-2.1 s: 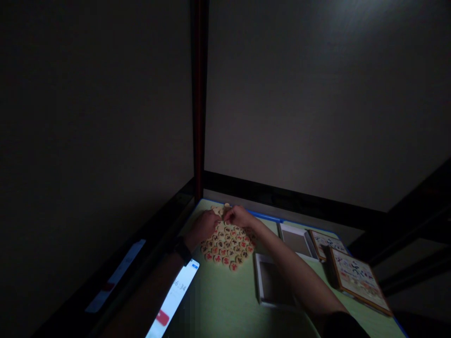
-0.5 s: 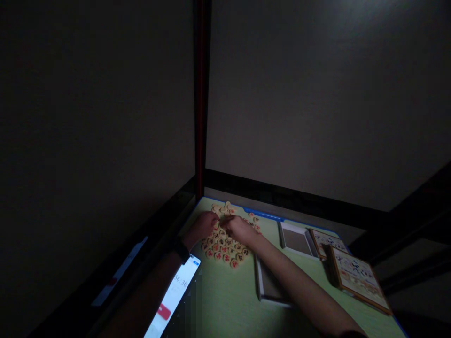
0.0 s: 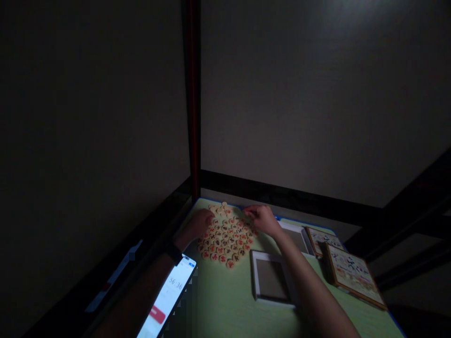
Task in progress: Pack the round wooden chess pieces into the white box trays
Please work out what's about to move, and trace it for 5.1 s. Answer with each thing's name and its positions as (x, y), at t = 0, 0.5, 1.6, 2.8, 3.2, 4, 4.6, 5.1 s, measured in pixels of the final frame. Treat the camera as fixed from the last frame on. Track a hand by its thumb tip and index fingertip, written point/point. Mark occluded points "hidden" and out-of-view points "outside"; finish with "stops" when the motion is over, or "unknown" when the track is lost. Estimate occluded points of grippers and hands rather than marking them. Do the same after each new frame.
left hand: (209, 219)/(213, 222) (211, 213)/(215, 210) (213, 215)/(217, 216) (199, 218)/(204, 221) (198, 219)/(199, 222) unknown

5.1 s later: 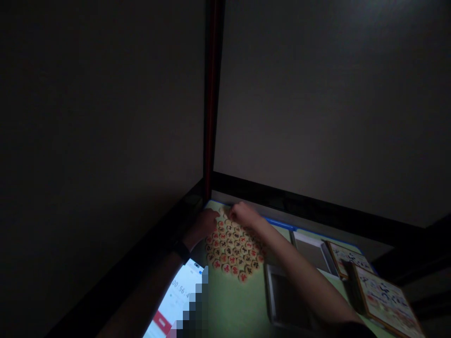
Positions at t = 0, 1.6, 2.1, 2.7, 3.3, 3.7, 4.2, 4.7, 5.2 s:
left hand: (214, 220)/(219, 221) (228, 220)/(229, 224) (227, 221)/(228, 226) (227, 219)/(228, 224) (223, 214)/(230, 213) (219, 213)/(225, 214) (215, 213)/(220, 216) (215, 212)/(219, 216) (217, 216)/(219, 220)
right hand: (233, 218)/(228, 220) (243, 221)/(241, 220) (245, 222)/(237, 222) (247, 222)/(241, 225) (241, 215)/(234, 212) (246, 217)/(242, 219) (247, 217)/(240, 219) (249, 217)/(242, 219) (248, 216)/(240, 215)

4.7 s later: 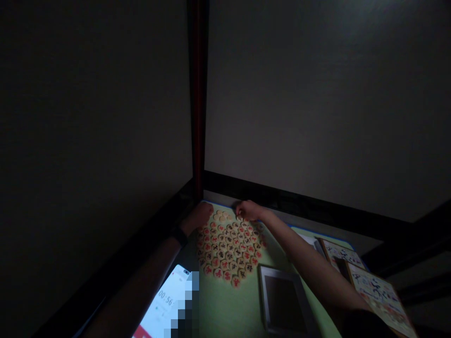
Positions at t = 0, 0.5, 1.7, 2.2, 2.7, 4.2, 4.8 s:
left hand: (208, 213)/(211, 217) (210, 217)/(212, 222) (219, 218)/(224, 220) (216, 216)/(218, 220) (213, 213)/(215, 217) (218, 208)/(223, 208) (214, 212)/(219, 209)
right hand: (243, 217)/(236, 219) (241, 216)/(234, 215) (232, 221)/(226, 222) (227, 223)/(222, 224) (230, 220)/(224, 222) (230, 216)/(224, 217) (244, 217)/(240, 213)

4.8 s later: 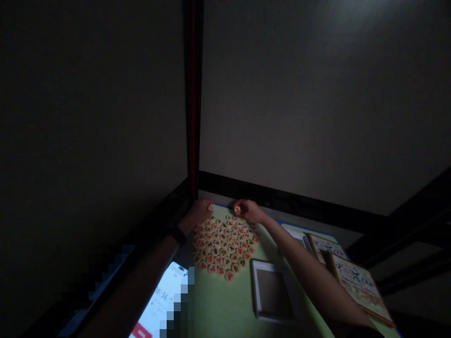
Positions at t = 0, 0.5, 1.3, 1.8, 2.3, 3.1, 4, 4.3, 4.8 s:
round wooden chess piece: (237, 209) (261, 223) hidden hidden hidden hidden hidden hidden hidden
round wooden chess piece: hidden hidden hidden hidden hidden (238, 222) (260, 280) (260, 280) hidden
left hand: (209, 211)/(213, 207) (218, 215)/(222, 213) (233, 228)/(235, 231) unknown
right hand: (238, 215)/(234, 211) (264, 226)/(259, 228) (234, 217)/(227, 218) (214, 218)/(210, 219) (214, 215)/(211, 216) (242, 227)/(234, 224) (258, 283)/(266, 281) (267, 283)/(264, 282) (264, 280)/(261, 276)

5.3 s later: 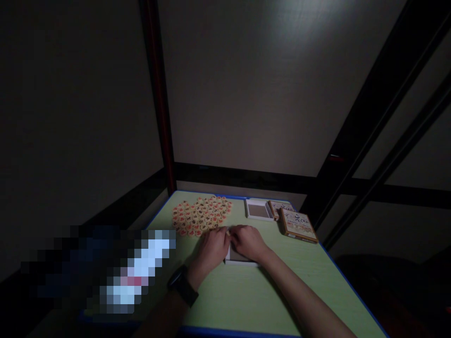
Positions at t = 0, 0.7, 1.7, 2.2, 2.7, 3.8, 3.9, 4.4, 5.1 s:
round wooden chess piece: hidden hidden hidden hidden (231, 210) (228, 232) stops
left hand: (225, 236)/(227, 238) (225, 236)/(227, 235) (215, 213)/(216, 206) (196, 205)/(200, 203) (230, 212)/(231, 208) (225, 238)/(228, 239) stops
right hand: (233, 237)/(233, 239) (232, 235)/(228, 232) (242, 229)/(236, 226) (246, 224)/(241, 223) (242, 225)/(237, 216) (236, 235)/(228, 234) stops

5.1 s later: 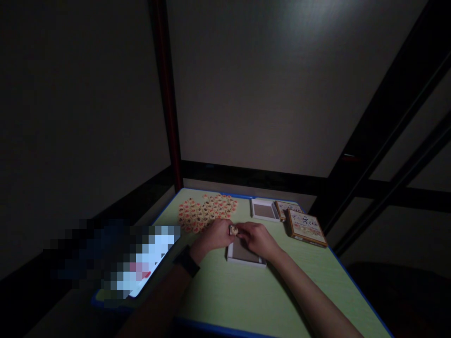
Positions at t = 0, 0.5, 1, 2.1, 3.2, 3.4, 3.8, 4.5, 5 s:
round wooden chess piece: hidden hidden hidden hidden (235, 202) (242, 217) (242, 220) (238, 223) (233, 216)
left hand: (230, 235)/(232, 236) (233, 235)/(233, 229) (238, 236)/(234, 233) (238, 236)/(236, 234) (231, 210)/(233, 206) (242, 213)/(242, 212) (242, 217)/(241, 215) (244, 214)/(237, 222) (237, 209)/(233, 216)
right hand: (242, 235)/(233, 230) (247, 219)/(240, 218) (222, 198)/(217, 199) (218, 197)/(214, 197) (235, 207)/(234, 200) (243, 219)/(242, 213) (244, 223)/(242, 215) (242, 229)/(236, 221) (248, 228)/(245, 226)

